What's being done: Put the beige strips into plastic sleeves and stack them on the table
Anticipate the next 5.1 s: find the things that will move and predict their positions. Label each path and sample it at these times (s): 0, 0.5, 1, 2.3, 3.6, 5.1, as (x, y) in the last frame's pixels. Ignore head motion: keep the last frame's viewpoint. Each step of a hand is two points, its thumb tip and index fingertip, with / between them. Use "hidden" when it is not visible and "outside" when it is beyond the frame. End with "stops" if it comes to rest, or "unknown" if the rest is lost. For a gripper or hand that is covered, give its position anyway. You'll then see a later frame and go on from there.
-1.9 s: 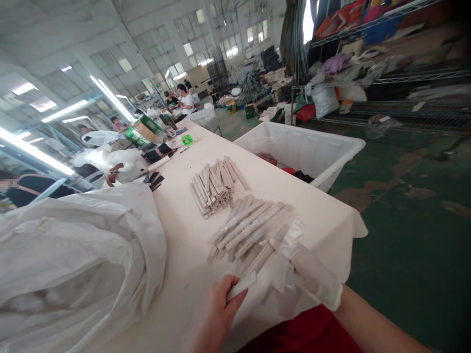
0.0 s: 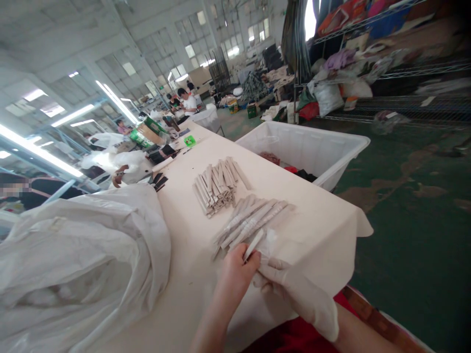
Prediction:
clear plastic sleeve: hidden (255, 266) (246, 269) (252, 279) (259, 267) (262, 260)
left hand: (256, 253)/(255, 262) (252, 275)/(252, 274) (246, 278)/(245, 268) (254, 286)/(252, 276) (253, 275)/(256, 281) (236, 283)/(237, 274)
right hand: (259, 267)/(255, 271) (268, 243)/(273, 259) (266, 251)/(275, 264) (273, 248)/(278, 264) (268, 243)/(273, 263) (265, 253)/(248, 259)

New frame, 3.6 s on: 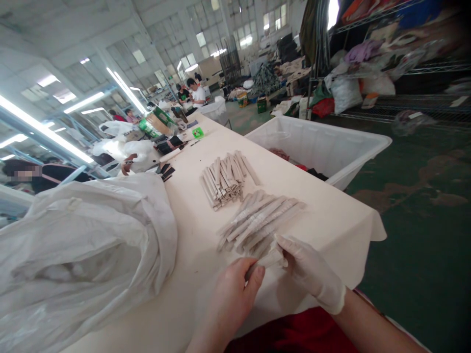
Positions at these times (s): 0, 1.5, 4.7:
left hand: (261, 267)/(264, 274) (244, 274)/(244, 266) (67, 332)/(94, 318)
right hand: (278, 238)/(282, 258) (276, 247)/(256, 251) (140, 287)/(139, 273)

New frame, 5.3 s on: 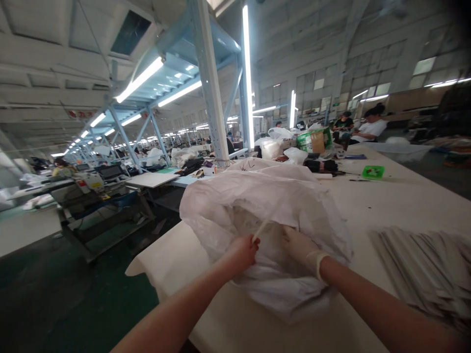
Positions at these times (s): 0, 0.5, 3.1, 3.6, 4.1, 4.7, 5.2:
beige strip: (259, 232) hidden hidden outside hidden hidden hidden
large white plastic bag: (263, 230) (264, 231) outside stops
left hand: (255, 244)/(258, 245) (263, 237)/(259, 233) unknown
right hand: (283, 239)/(279, 228) (298, 238)/(294, 237) unknown

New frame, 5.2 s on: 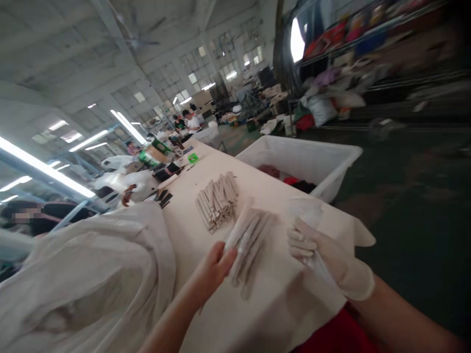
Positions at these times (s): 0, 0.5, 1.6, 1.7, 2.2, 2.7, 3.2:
beige strip: (230, 242) (266, 262) (256, 259) (259, 253) (243, 233) hidden hidden
bunch of clear plastic sleeves: (311, 245) (311, 237) (285, 258) (281, 266) (295, 274) (279, 289) (285, 290)
left hand: (238, 248)/(235, 259) (257, 282)/(249, 300) (254, 281)/(256, 281) (254, 279)/(256, 279) (228, 251)/(227, 237) (270, 260)/(269, 263) (251, 248)/(250, 256)
right hand: (297, 220)/(305, 238) (288, 217)/(289, 229) (264, 247)/(259, 255) (258, 255)/(256, 262) (272, 244)/(265, 245) (256, 271)/(258, 284) (270, 275)/(268, 283)

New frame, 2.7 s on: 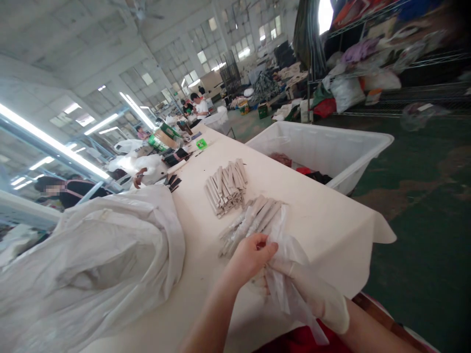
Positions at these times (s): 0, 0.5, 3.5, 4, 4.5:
bunch of beige strips: hidden hidden (209, 223) (243, 253) (242, 259)
bunch of clear plastic sleeves: (283, 275) (291, 277) (299, 230) (306, 235) (308, 241)
left hand: (276, 247)/(275, 250) (258, 234)/(256, 241) (217, 227)/(214, 235) (244, 287)/(241, 289) (244, 287)/(238, 291)
right hand: (262, 256)/(263, 269) (277, 262)/(274, 269) (287, 222)/(288, 222) (281, 220)/(289, 238) (280, 230)/(276, 239)

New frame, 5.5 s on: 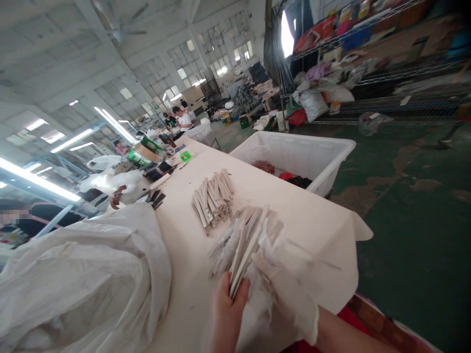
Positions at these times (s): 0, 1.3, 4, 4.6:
bunch of beige strips: (245, 255) (254, 229) (247, 268) (260, 259)
bunch of clear plastic sleeves: (274, 270) hidden (293, 278) (302, 266)
left hand: (245, 282)/(239, 294) (254, 257)/(252, 255) (261, 293)/(254, 300) (267, 282)/(263, 291)

